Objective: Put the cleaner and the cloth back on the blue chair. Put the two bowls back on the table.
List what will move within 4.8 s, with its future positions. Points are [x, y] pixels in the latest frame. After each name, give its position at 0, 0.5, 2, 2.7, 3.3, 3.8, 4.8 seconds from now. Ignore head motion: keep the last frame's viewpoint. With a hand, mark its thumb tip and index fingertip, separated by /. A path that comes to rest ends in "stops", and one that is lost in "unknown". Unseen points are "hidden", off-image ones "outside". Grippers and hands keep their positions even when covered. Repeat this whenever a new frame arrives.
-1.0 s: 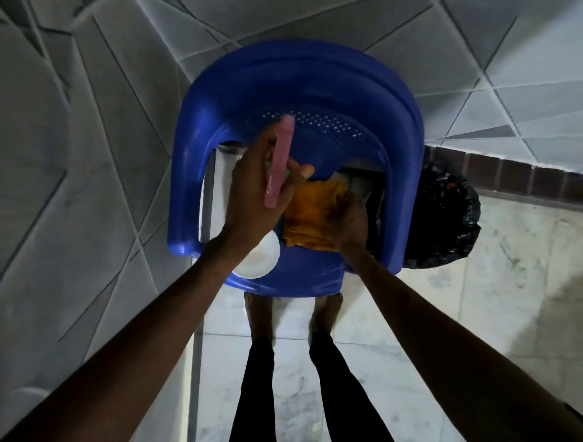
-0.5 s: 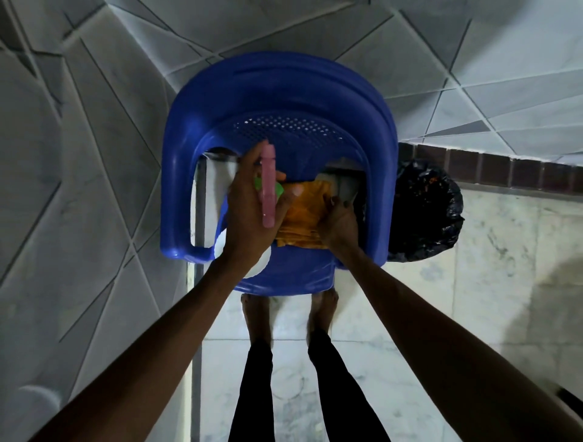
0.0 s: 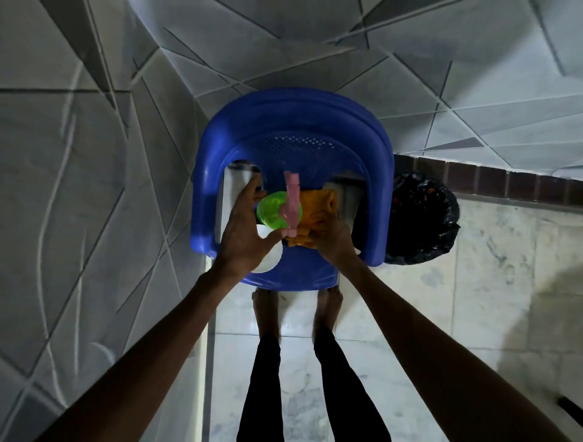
left hand: [291, 230]/[257, 178] [246, 247]/[240, 232] unknown
right hand: [309, 230]/[319, 217] [271, 255]/[279, 244] unknown

